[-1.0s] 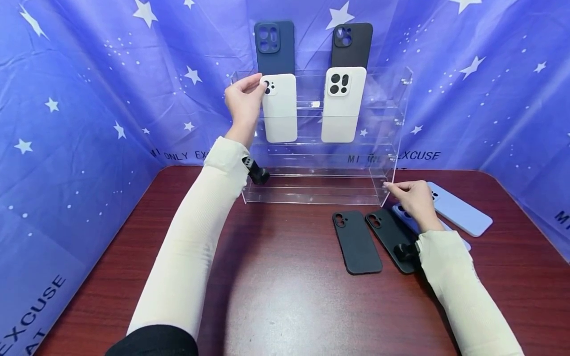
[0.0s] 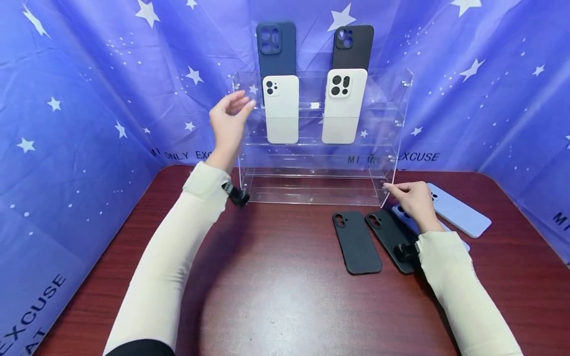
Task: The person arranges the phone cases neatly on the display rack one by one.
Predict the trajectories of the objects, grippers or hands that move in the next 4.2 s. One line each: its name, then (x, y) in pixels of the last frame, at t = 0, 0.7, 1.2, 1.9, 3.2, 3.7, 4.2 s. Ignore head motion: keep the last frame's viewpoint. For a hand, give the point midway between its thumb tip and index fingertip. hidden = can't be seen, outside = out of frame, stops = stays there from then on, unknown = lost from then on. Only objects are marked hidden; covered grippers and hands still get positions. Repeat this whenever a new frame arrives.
light blue phone case: (460, 211) (460, 211) (460, 211) (446, 210) (450, 207) hidden hidden
left hand: (253, 96) (239, 160) (245, 174) (247, 178) stops
right hand: (392, 188) (406, 188) (442, 199) (452, 203) (458, 193) unknown

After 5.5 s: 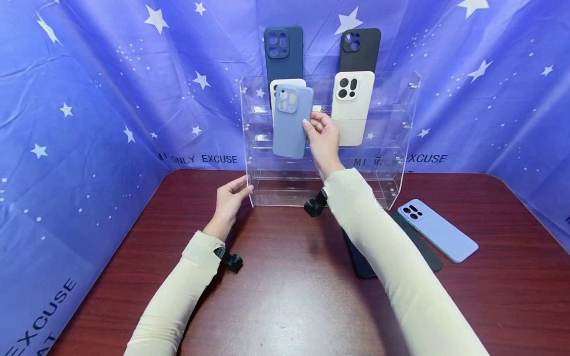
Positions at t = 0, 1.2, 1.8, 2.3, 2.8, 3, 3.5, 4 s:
light blue phone case: (291, 122) (290, 147) stops
right hand: (308, 117) (307, 144) (315, 142) (371, 176) (426, 207) (432, 210) (428, 211) (424, 212)

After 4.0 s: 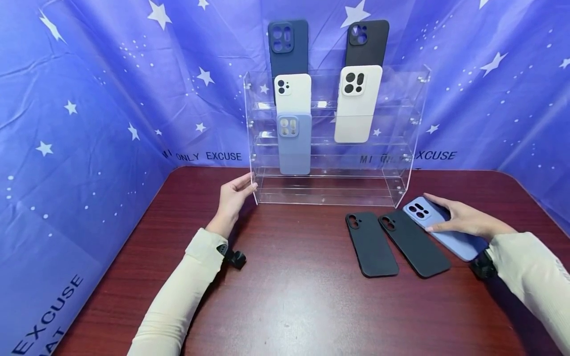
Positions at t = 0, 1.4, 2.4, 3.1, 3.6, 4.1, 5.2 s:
light blue phone case: (444, 229) (442, 231) (379, 116) (347, 131) (348, 142) (349, 143) (352, 139)
right hand: (432, 211) (429, 203) (405, 96) (374, 110) (374, 122) (376, 125) (394, 150)

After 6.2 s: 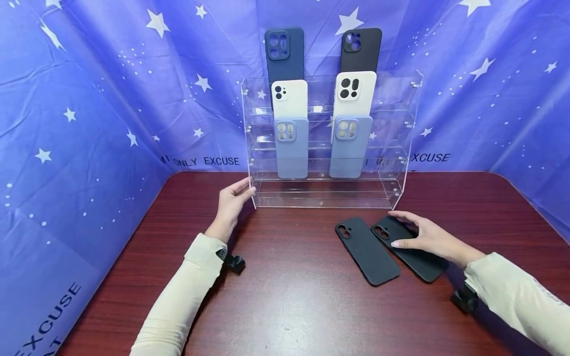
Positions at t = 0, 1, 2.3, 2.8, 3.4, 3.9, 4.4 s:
black phone case: (409, 250) (409, 250) (342, 173) (304, 157) (299, 173) (291, 181) (291, 181)
right hand: (396, 228) (392, 225) (355, 150) (323, 140) (317, 156) (309, 165) (308, 168)

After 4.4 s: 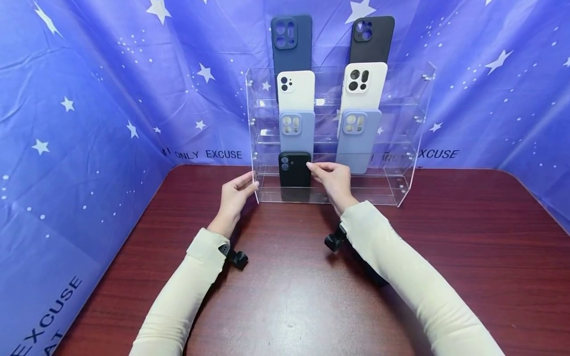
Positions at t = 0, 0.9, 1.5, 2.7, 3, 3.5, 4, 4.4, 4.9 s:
black phone case: (367, 269) (367, 269) (375, 255) (374, 248) (367, 203) (358, 153) (359, 167) (359, 174) (359, 176)
right hand: (313, 164) (350, 206) (360, 229) (363, 215) (374, 173) (381, 133) (382, 149) (380, 160) (381, 164)

